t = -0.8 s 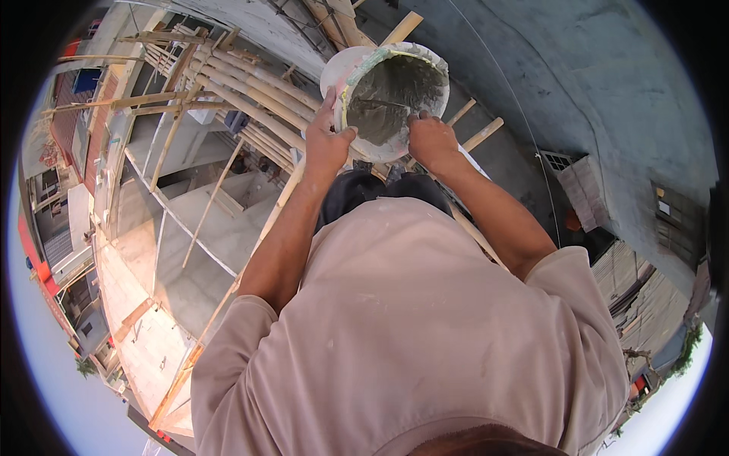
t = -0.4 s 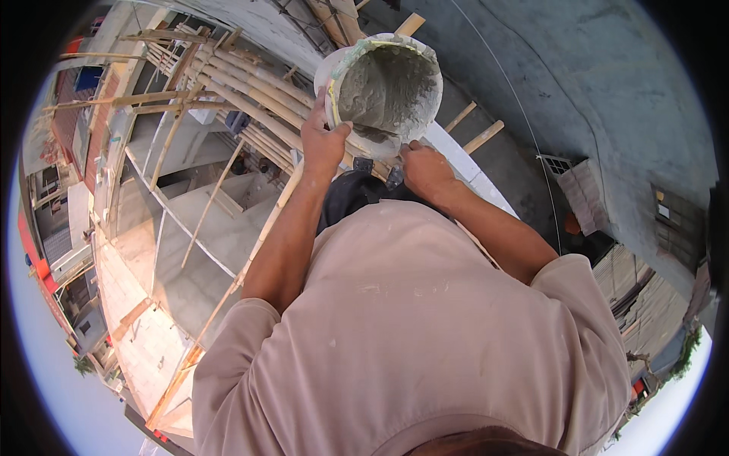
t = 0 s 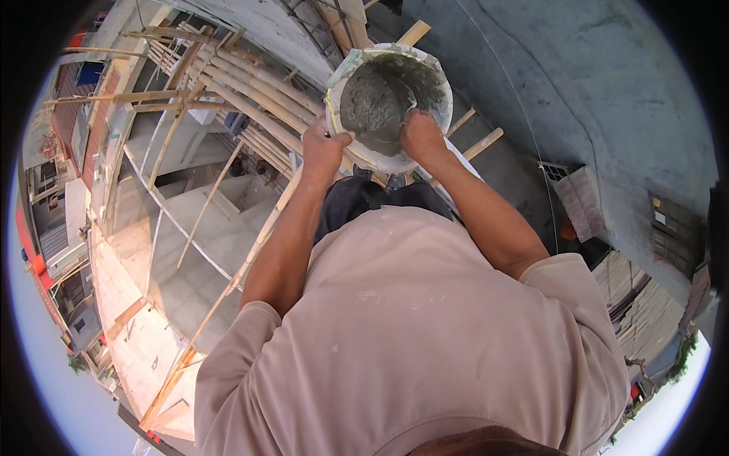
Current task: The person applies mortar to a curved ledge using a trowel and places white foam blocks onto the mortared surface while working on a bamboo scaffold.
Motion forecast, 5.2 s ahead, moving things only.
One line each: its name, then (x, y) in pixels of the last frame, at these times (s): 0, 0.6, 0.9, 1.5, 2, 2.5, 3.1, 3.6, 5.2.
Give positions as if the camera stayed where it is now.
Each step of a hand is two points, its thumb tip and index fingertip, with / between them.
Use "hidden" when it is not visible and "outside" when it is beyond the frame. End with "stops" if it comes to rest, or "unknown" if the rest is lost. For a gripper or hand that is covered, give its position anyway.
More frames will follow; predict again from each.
white mortar bucket: (388, 106) (375, 104) (362, 100) (366, 96) (360, 107) (354, 109) (357, 119) (353, 132) (364, 124)
metal trowel: (393, 96) (364, 87) (361, 104) (361, 130) (371, 109) (358, 142) (368, 122) (361, 132) (366, 152)
left hand: (349, 137)/(348, 117) (333, 130)/(335, 117) (327, 127)/(327, 110) (327, 131)/(323, 108) (331, 141)/(324, 116) (326, 140)/(321, 118) (332, 149)/(322, 125) (331, 163)/(320, 141) (339, 156)/(329, 132)
right hand: (405, 134)/(406, 126) (386, 104)/(388, 102) (393, 126)/(395, 124) (386, 154)/(385, 146) (392, 138)/(394, 135) (391, 148)/(391, 146) (380, 148)/(383, 144) (380, 162)/(384, 158) (385, 162)/(389, 161)

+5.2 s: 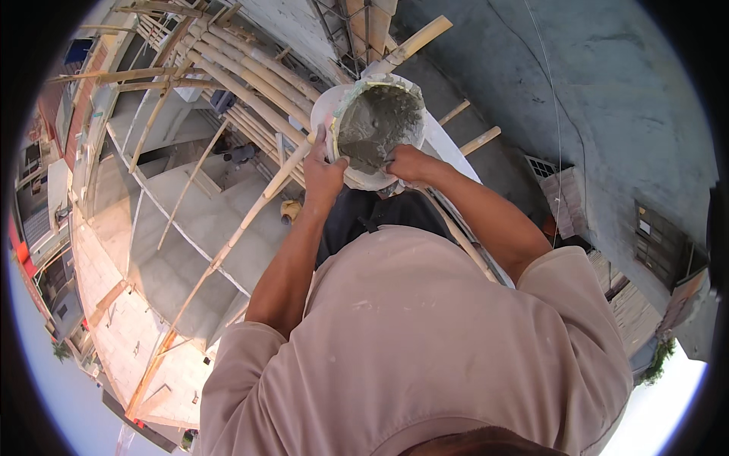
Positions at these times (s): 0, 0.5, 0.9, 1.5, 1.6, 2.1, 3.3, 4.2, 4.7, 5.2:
white mortar bucket: (370, 129) (371, 131) (372, 129) (366, 124) (366, 123) (361, 122) (362, 115) (357, 123) (359, 121) (357, 115)
metal trowel: (367, 155) (385, 126) (393, 132) (362, 149) (360, 148) (358, 159) (372, 123) (351, 159) (338, 108) (379, 106)
left hand: (341, 163)/(330, 134) (354, 159)/(348, 137) (354, 161)/(348, 139) (341, 156)/(325, 127) (341, 155)/(325, 125) (338, 155)/(328, 128) (338, 149)/(329, 120) (325, 158)/(319, 135) (326, 149)/(326, 135) (330, 146)/(316, 124)
right hand: (386, 168)/(390, 165) (389, 159)/(395, 156) (406, 154)/(408, 151) (394, 169)/(394, 161) (392, 167)/(392, 159) (391, 187)/(390, 172) (395, 145)/(396, 139) (379, 182)/(380, 175) (371, 125)/(368, 115) (393, 138)/(399, 136)

